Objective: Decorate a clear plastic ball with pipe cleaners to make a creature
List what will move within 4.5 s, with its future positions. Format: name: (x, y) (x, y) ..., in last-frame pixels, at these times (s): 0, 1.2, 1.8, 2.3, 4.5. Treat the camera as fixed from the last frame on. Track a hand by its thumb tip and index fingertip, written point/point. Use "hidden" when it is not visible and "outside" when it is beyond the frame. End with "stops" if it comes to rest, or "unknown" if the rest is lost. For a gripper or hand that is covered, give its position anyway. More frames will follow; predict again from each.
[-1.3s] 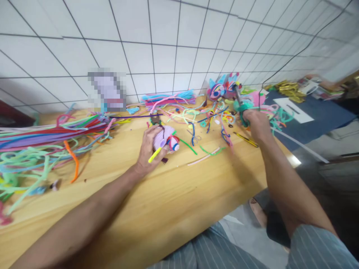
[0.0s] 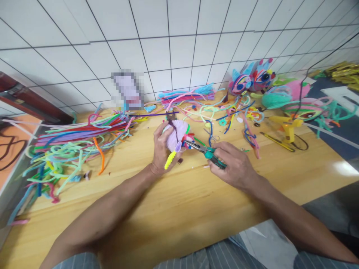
pipe cleaner creature ball with yellow ears: (177, 137) (184, 144) (182, 143) (182, 142) (189, 137)
teal-handled pliers: (209, 153) (226, 135) (231, 135) stops
left hand: (185, 150)/(173, 128) (185, 147)/(181, 130) (185, 147)/(182, 130) (185, 147)/(183, 130) (178, 149)/(184, 126)
right hand: (212, 157)/(212, 163) (217, 137)/(216, 132) (193, 149)/(185, 142) (195, 146)/(184, 141) (199, 142)/(199, 127)

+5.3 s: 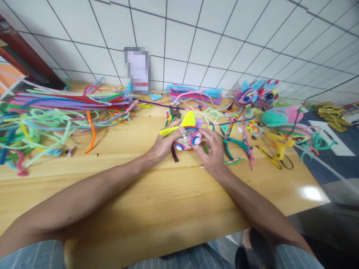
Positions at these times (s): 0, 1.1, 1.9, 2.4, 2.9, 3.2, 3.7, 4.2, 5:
left hand: (185, 129)/(188, 119) (184, 133)/(189, 118) (190, 128)/(191, 127) (190, 128)/(189, 130) (189, 130)/(190, 118) (188, 130)/(190, 123) (188, 130)/(189, 123) (185, 132)/(185, 123) (183, 131)/(182, 121)

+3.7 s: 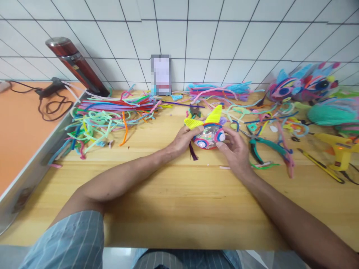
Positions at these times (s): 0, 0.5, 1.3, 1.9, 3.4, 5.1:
left hand: (206, 127)/(209, 121) (203, 129)/(204, 121) (202, 129)/(201, 118) (203, 129)/(202, 116) (206, 132)/(207, 121) (211, 135)/(212, 123)
right hand: (215, 142)/(219, 129) (213, 143)/(216, 129) (213, 143)/(216, 129) (213, 144)/(216, 129) (212, 130)/(213, 123) (284, 119)/(286, 136)

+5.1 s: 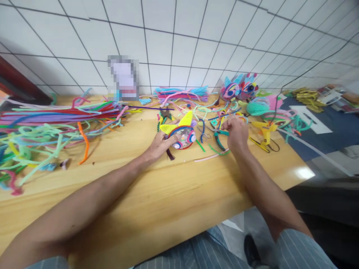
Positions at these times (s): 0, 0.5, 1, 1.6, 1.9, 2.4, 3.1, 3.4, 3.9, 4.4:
yellow hot glue gun: (265, 129) (265, 129) (270, 125) (204, 134) (195, 134) (195, 135) (200, 135) (201, 135) (206, 135) (222, 130)
right hand: (231, 114)/(235, 126) (259, 139)/(267, 142) (258, 128)/(263, 131) (214, 144)/(217, 146) (208, 144)/(211, 145) (208, 143)/(206, 145) (209, 143)/(210, 145) (209, 143)/(209, 145) (212, 142)/(213, 144) (221, 139)/(222, 138)

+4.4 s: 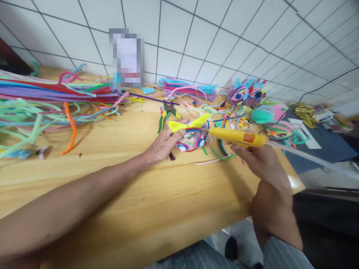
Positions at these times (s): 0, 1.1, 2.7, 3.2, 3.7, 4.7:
pipe cleaner creature ball with yellow ears: (191, 138) (183, 138) (187, 138) (184, 135) (184, 140) (189, 145)
yellow hot glue gun: (238, 137) (271, 142) stops
short pale pink pipe cleaner: (208, 162) (208, 162) (208, 162) (202, 166) (215, 144) hidden
left hand: (185, 130)/(187, 122) (181, 128)/(180, 124) (191, 152)/(183, 127) (190, 150)/(179, 125) (190, 154)/(177, 130) (185, 145)/(190, 131)
right hand: (230, 145)/(231, 144) (272, 155)/(282, 160) (206, 164)/(203, 164) (203, 165)/(199, 168) (222, 143)/(220, 146) (196, 135)/(192, 142)

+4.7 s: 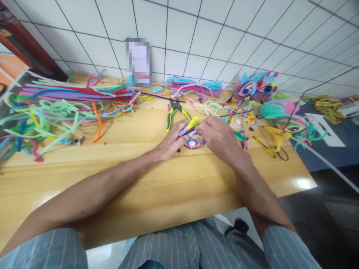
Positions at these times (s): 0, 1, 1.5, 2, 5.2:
short pale pink pipe cleaner: hidden (202, 128) (202, 129) (200, 129) (213, 153)
right hand: (199, 129)/(197, 135) (211, 133)/(205, 134) (210, 134)/(203, 133) (207, 134)/(202, 133) (272, 132)/(279, 140)

